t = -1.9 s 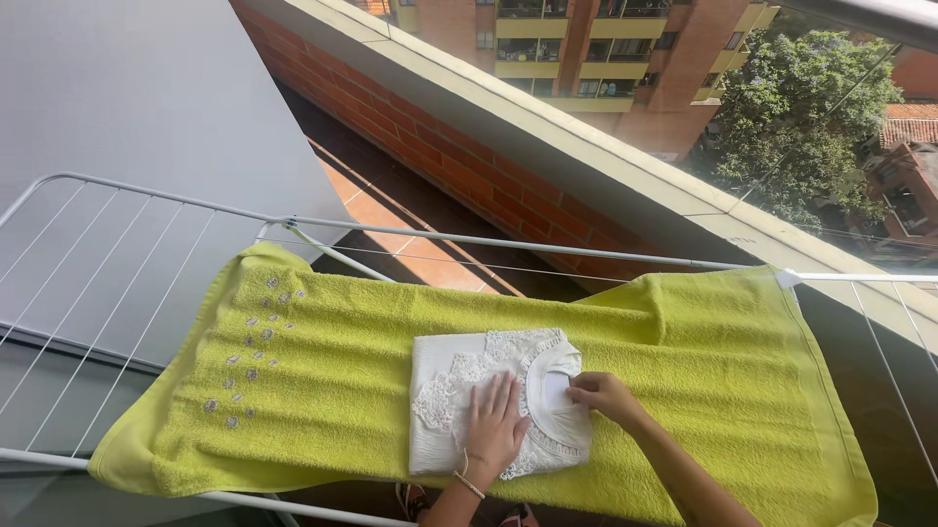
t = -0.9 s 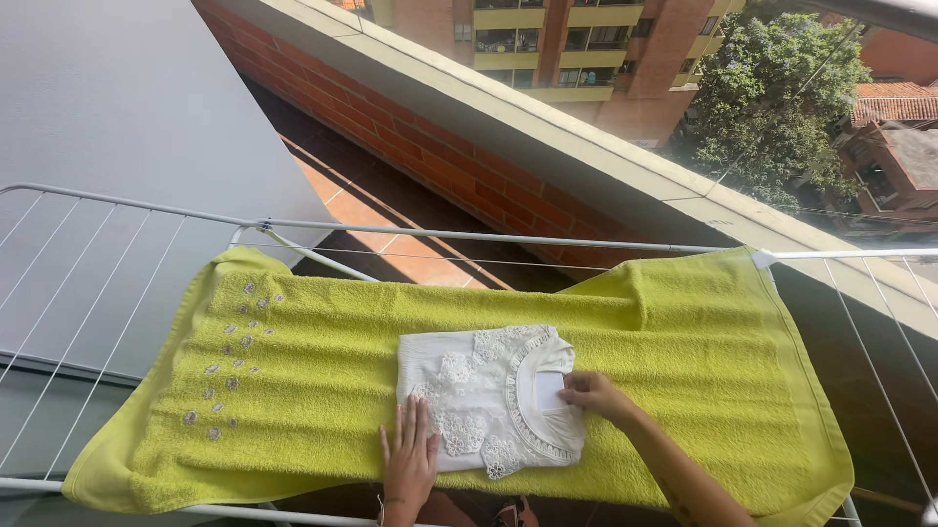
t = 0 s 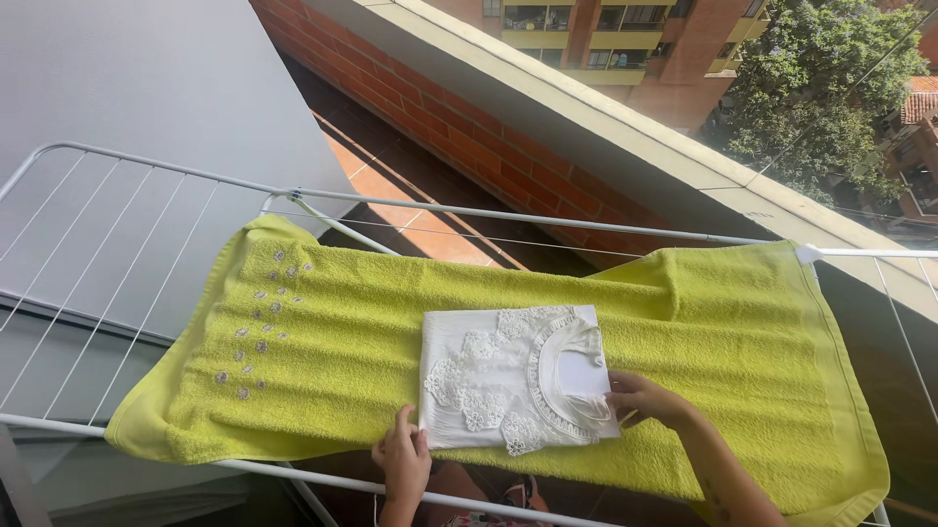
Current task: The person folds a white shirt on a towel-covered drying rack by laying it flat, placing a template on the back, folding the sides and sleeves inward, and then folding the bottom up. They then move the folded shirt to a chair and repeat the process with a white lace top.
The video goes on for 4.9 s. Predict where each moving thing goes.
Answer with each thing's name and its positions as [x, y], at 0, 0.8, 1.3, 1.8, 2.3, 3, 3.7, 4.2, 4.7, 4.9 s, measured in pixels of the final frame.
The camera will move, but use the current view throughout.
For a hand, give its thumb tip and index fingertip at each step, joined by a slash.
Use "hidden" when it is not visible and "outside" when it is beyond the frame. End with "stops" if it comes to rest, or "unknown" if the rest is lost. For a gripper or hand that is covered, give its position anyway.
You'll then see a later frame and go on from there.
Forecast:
white lace top: [510, 378] [506, 380] [507, 382] [500, 382] [495, 380] [497, 378] [552, 379] outside outside outside
white folding template board: [580, 373] [695, 391] [697, 384] stops
left hand: [423, 434]/[415, 407] [434, 389]/[434, 379] [513, 318]/[514, 315] [513, 326]/[506, 319] [506, 325]/[504, 316] [525, 334]/[527, 321] [587, 335]/[602, 325] [893, 517]/[911, 506] outside outside
right hand: [603, 398]/[591, 387] [800, 420]/[786, 398] [645, 450]/[635, 445] [526, 444]/[526, 445] [527, 427]/[528, 427] [534, 419]/[538, 413] [601, 433]/[615, 422] outside outside outside

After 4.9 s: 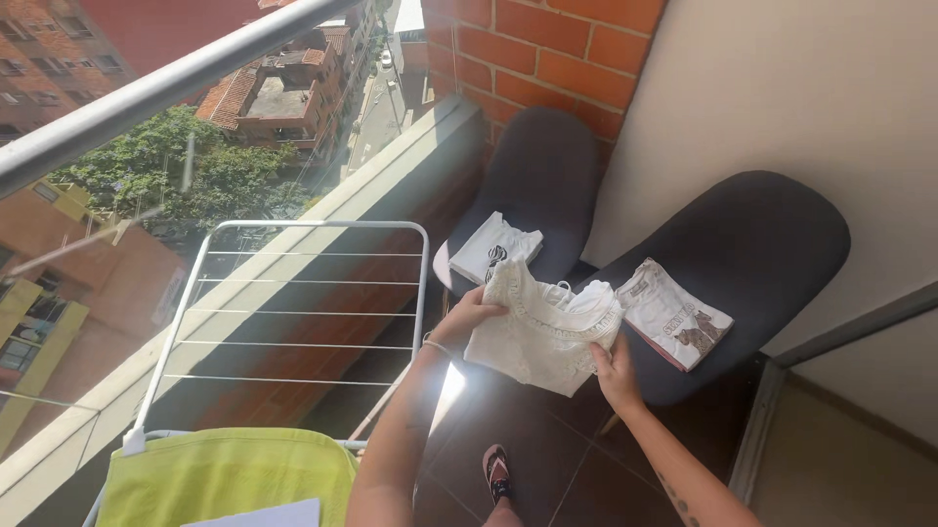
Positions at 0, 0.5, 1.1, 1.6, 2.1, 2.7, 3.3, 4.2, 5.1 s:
white lace top: [539, 331] [536, 234] [508, 207] [504, 227] [502, 241] stops
left hand: [516, 312]/[512, 296] [511, 221]/[509, 207] [487, 197]/[487, 190] [487, 212]/[489, 210] [483, 226]/[476, 220] [463, 232]/[457, 237] [472, 241]/[474, 228] [527, 237]/[520, 233] [642, 281]/[647, 281]
right hand: [594, 341]/[600, 320] [571, 237]/[580, 223] [528, 215]/[537, 208] [527, 230]/[532, 228] [519, 252]/[530, 258] [510, 268]/[514, 269] [515, 289]/[523, 283] [589, 299]/[594, 298] [682, 337]/[678, 337]

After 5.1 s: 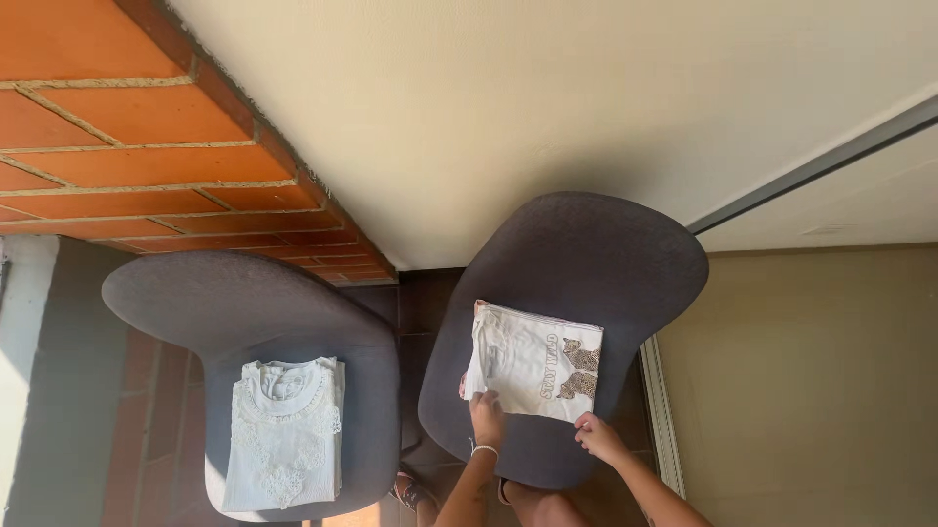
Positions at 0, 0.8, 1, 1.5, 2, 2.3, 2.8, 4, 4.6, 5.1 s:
white Stay Wild leopard T-shirt: [532, 363] [538, 406] [528, 427] outside outside outside outside outside outside outside
left hand: [497, 395]/[501, 383] [548, 523]/[567, 501] outside/[522, 519] outside outside outside outside outside outside outside
right hand: [579, 430]/[573, 425] [599, 418]/[582, 396] [602, 438]/[574, 419] outside outside outside outside outside outside outside

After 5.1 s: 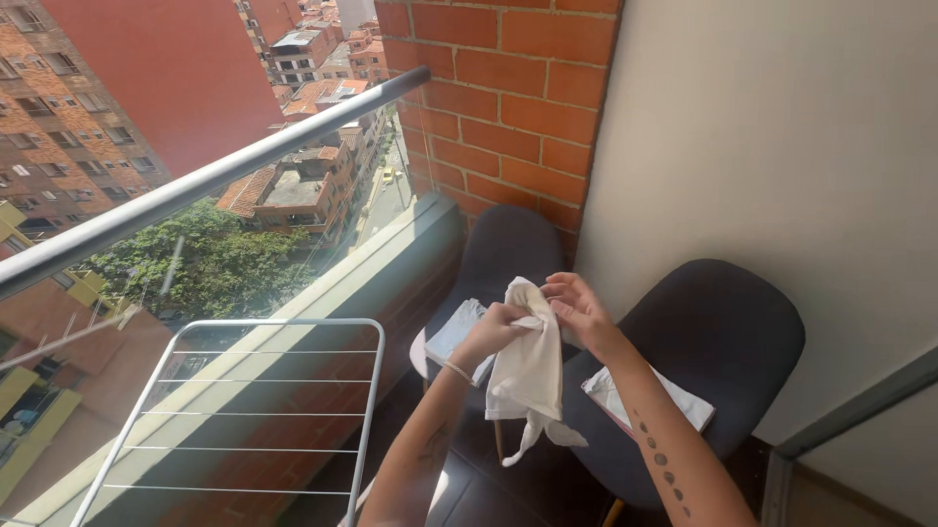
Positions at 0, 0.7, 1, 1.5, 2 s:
white Stay Wild leopard T-shirt: [528, 366] [468, 369] [413, 390] outside outside
left hand: [533, 331]/[541, 324] [452, 304]/[454, 299] [397, 359]/[396, 338] outside outside
right hand: [551, 305]/[548, 282] [500, 400]/[472, 341] [435, 416]/[420, 399] outside outside

